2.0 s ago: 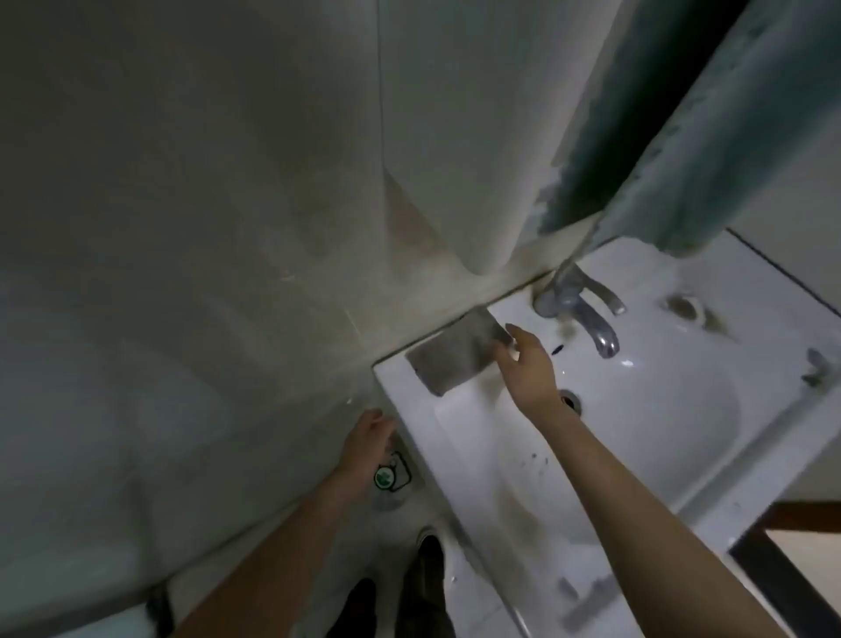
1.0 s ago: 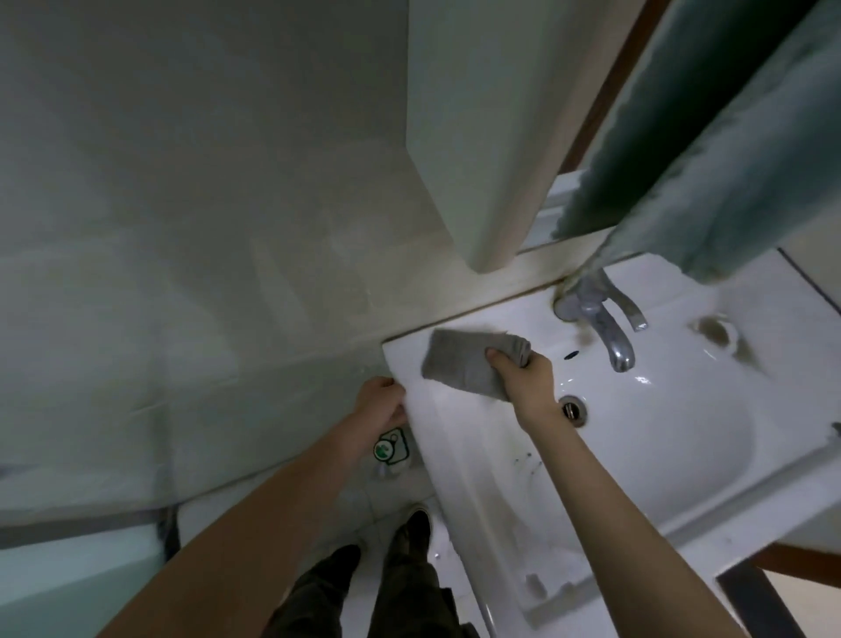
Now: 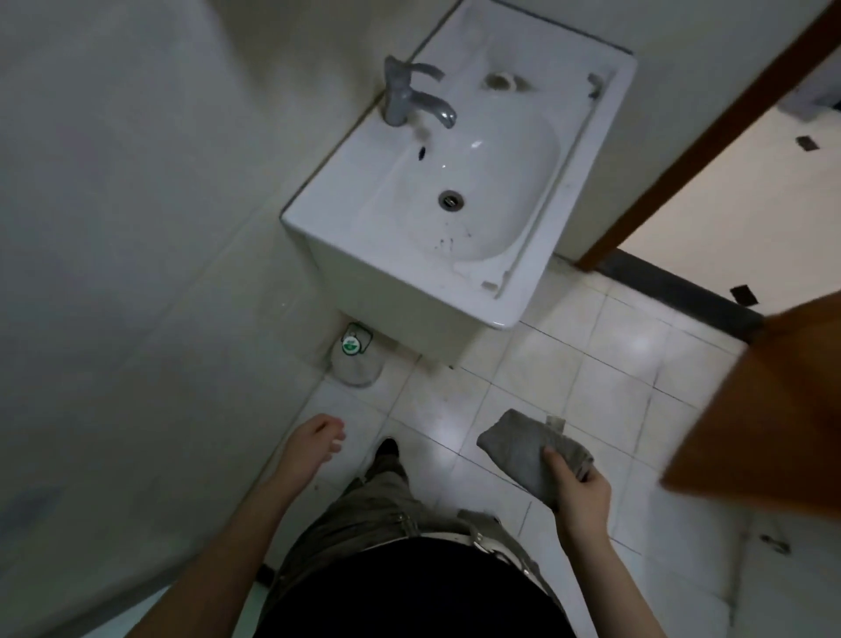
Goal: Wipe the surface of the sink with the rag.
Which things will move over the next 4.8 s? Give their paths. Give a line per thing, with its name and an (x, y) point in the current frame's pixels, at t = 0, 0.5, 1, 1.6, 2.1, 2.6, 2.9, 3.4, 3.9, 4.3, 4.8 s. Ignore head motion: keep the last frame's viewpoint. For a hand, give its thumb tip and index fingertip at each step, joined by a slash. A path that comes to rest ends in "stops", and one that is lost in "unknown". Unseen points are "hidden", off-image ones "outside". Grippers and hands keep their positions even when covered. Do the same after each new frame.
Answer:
gray rag: (530, 453) outside (830, 518) outside (797, 189) (698, 119) (665, 53) (532, 47) (536, 66) (489, 89) (482, 95)
left hand: (336, 427)/(344, 432) (511, 505)/(516, 509) (566, 460)/(563, 463) (704, 305)/(711, 306) (704, 316)/(704, 315) (631, 223)/(628, 228) (592, 147)/(593, 145) (541, 114)/(523, 126) (540, 113)/(516, 126) (538, 116)/(513, 129) (545, 118)/(512, 128)
right hand: (545, 451)/(546, 453) outside outside outside (803, 180)/(807, 177) (701, 106)/(692, 103) (670, 33)/(663, 28) (551, 55)/(537, 47) (539, 63)/(520, 44) (492, 83)/(473, 73) (486, 86)/(466, 80)

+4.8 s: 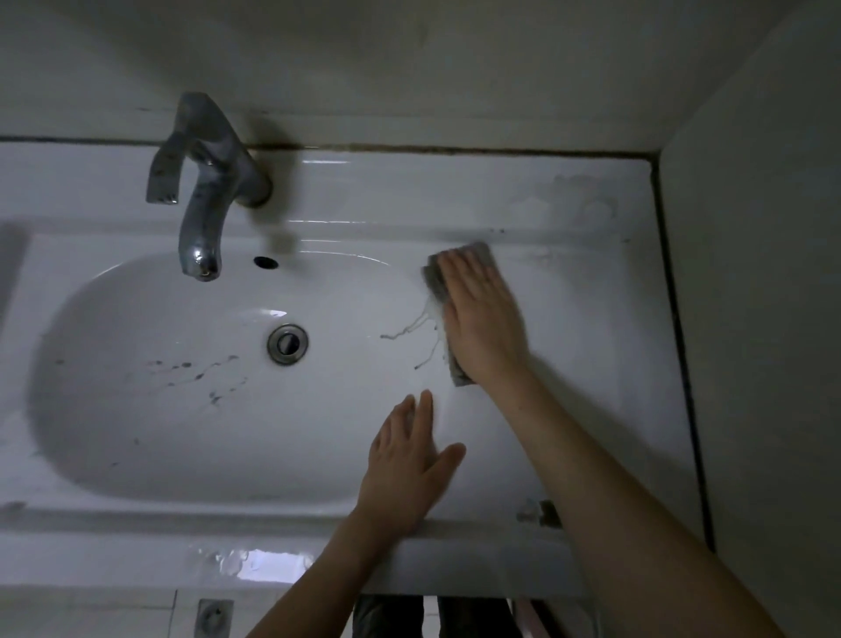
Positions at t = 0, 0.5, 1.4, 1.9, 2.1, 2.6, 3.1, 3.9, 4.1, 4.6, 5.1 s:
gray rag: (461, 303) (566, 323) (562, 398) (563, 439) (545, 436) (572, 440) (501, 379) (539, 495) (584, 509) (695, 590) (477, 519)
left hand: (457, 440)/(422, 385) (460, 440)/(422, 385) (454, 439)/(422, 388) (456, 439)/(424, 387) (448, 434)/(424, 389) (440, 436)/(421, 388) (444, 434)/(424, 390) (449, 449)/(425, 405) (447, 441)/(426, 396) (441, 435)/(422, 390) (442, 435)/(423, 389)
right hand: (455, 300)/(453, 261) (563, 318)/(573, 279) (558, 393)/(546, 343) (565, 443)/(548, 394) (536, 445)/(524, 394) (578, 444)/(559, 386) (492, 375)/(477, 339) (532, 514)/(507, 511) (588, 517)/(568, 516) (724, 551)/(687, 513) (443, 543)/(438, 529)

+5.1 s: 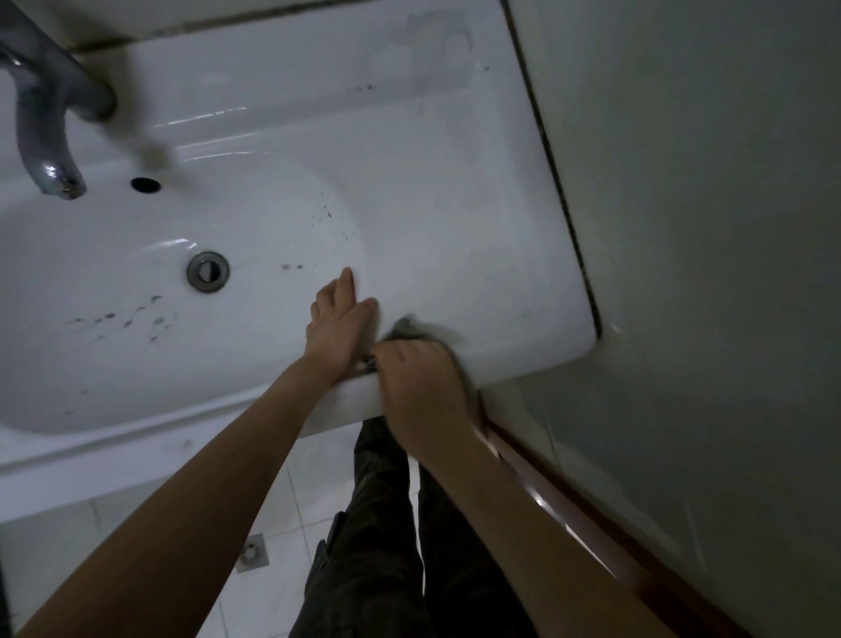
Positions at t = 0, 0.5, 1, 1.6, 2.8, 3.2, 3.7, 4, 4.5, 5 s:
gray rag: (407, 347) (506, 332) (441, 348) (459, 230) (452, 9) (253, 47) (158, 152) (441, 17) (327, 40) (373, 71)
left hand: (369, 299)/(344, 268) (368, 301)/(343, 272) (372, 298)/(350, 277) (363, 298)/(350, 276) (364, 301)/(345, 264) (365, 293)/(342, 262) (373, 320)/(353, 298) (365, 297)/(339, 262) stops
right hand: (381, 371)/(379, 367) (492, 332)/(485, 329) (433, 351)/(434, 345) (457, 216)/(465, 195) (439, 3)/outside (232, 53)/(234, 39) (156, 96)/(132, 96) outside (295, 40)/(294, 37) (401, 21)/(380, 10)

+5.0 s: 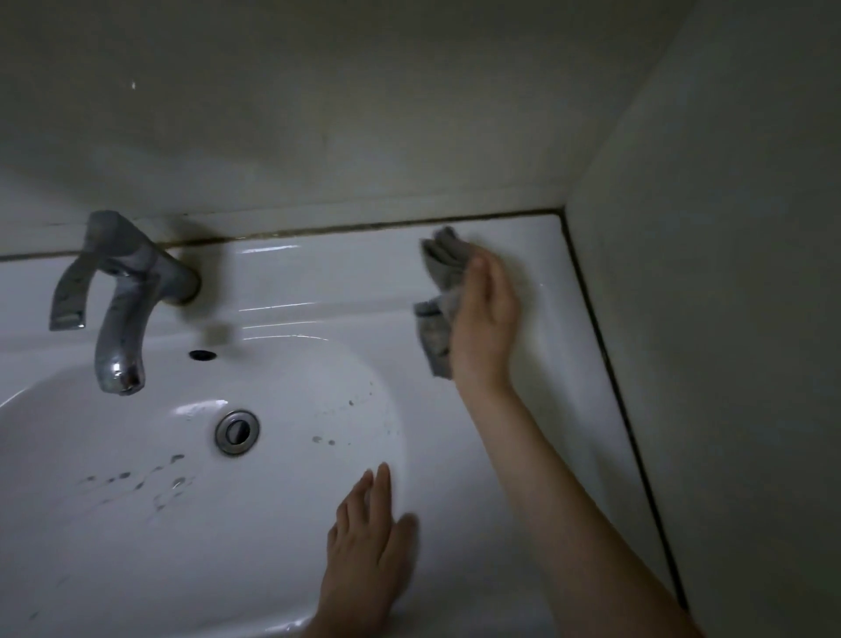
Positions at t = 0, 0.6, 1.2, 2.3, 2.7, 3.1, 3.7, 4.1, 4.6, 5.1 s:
gray rag: (444, 300) (508, 318) (359, 342) (486, 548) (436, 634) (603, 565) outside (478, 637) (438, 620) outside
left hand: (405, 519)/(378, 456) (405, 518)/(380, 457) (397, 536)/(392, 479) (404, 512)/(386, 473) (413, 528)/(388, 482) (404, 511)/(380, 464) (403, 513)/(384, 465) (405, 518)/(387, 474) (171, 620)/(198, 583) outside
right hand: (477, 265)/(458, 253) (490, 325)/(506, 304) (347, 351)/(339, 327) (487, 559)/(467, 533) (431, 628)/(408, 607) (597, 576)/(598, 539) outside/(419, 613) (465, 637)/(465, 597) (431, 635)/(440, 592) outside/(287, 622)

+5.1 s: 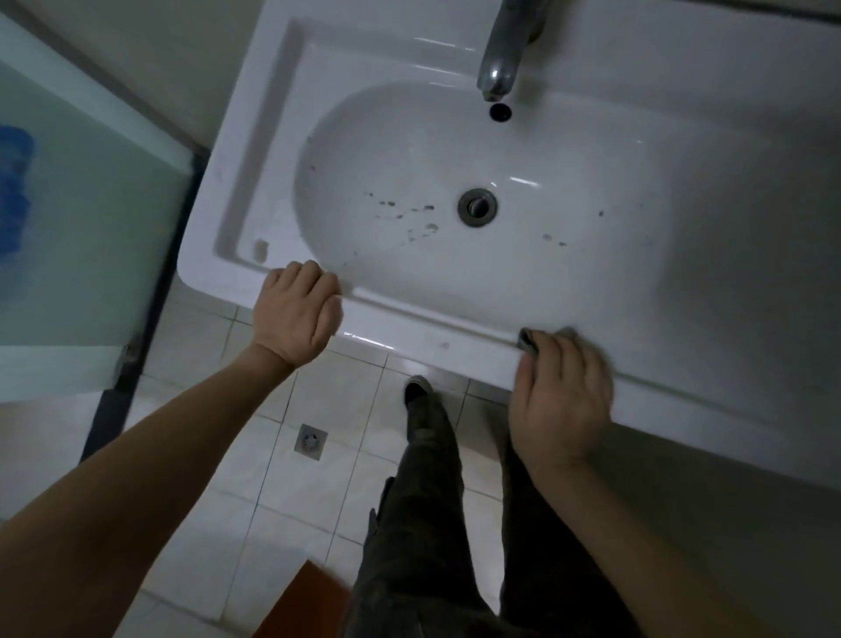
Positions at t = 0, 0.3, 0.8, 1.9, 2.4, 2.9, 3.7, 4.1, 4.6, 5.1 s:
gray rag: (547, 353) (372, 298) (627, 376) (439, 316) (387, 301) (267, 260) (293, 71) (252, 248) (267, 159) (237, 39)
left hand: (332, 288)/(324, 294) (329, 288)/(324, 295) (328, 292)/(323, 297) (330, 290)/(323, 296) (323, 293)/(326, 298) (205, 188)/(231, 179) (208, 186)/(214, 155) (206, 185)/(211, 156) (213, 196)/(210, 163) (237, 214)/(222, 176)
right hand: (536, 352)/(546, 334) (358, 301)/(372, 292) (638, 383)/(639, 383) (432, 319)/(441, 316) (374, 304)/(388, 301) (251, 272)/(266, 259) (286, 81)/(299, 57) (255, 255)/(247, 251) (262, 152)/(246, 142) (215, 34)/(235, 47)

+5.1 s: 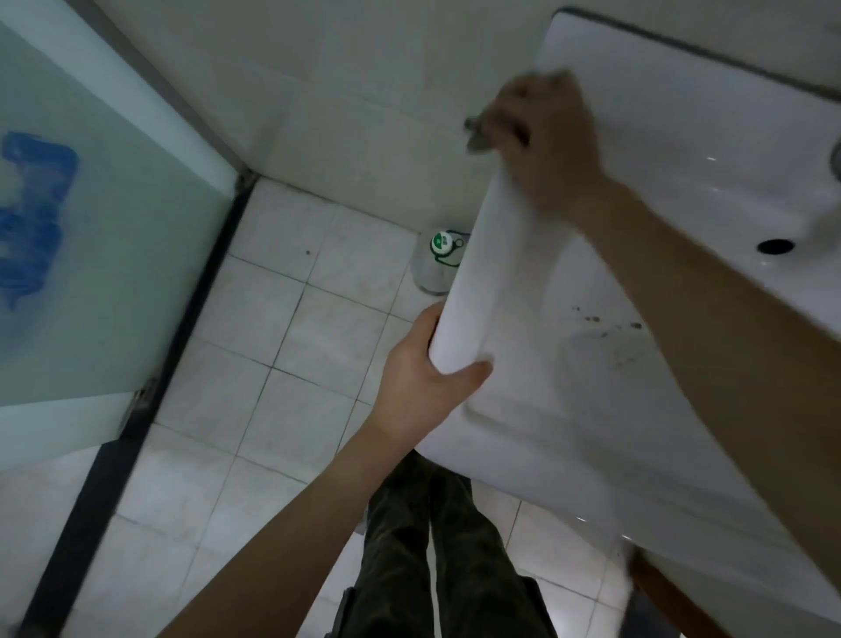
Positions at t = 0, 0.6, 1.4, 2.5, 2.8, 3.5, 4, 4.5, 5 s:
gray rag: (499, 132) (504, 112) (484, 363) (498, 413) (609, 410) (573, 174) (713, 221) (606, 225) (695, 101)
left hand: (492, 361)/(461, 301) (491, 358)/(467, 309) (430, 329)/(462, 345) (455, 328)/(446, 280) (459, 329)/(446, 280) (460, 328)/(463, 276) (460, 330)/(458, 276) (462, 331)/(459, 279) (455, 334)/(456, 284)
right hand: (480, 125)/(483, 137) (498, 107)/(497, 126) (503, 303)/(487, 311) (498, 414)/(487, 392) (623, 389)/(610, 391) (578, 178)/(583, 148) (772, 199)/(801, 197) (622, 187)/(611, 183) (681, 108)/(708, 78)

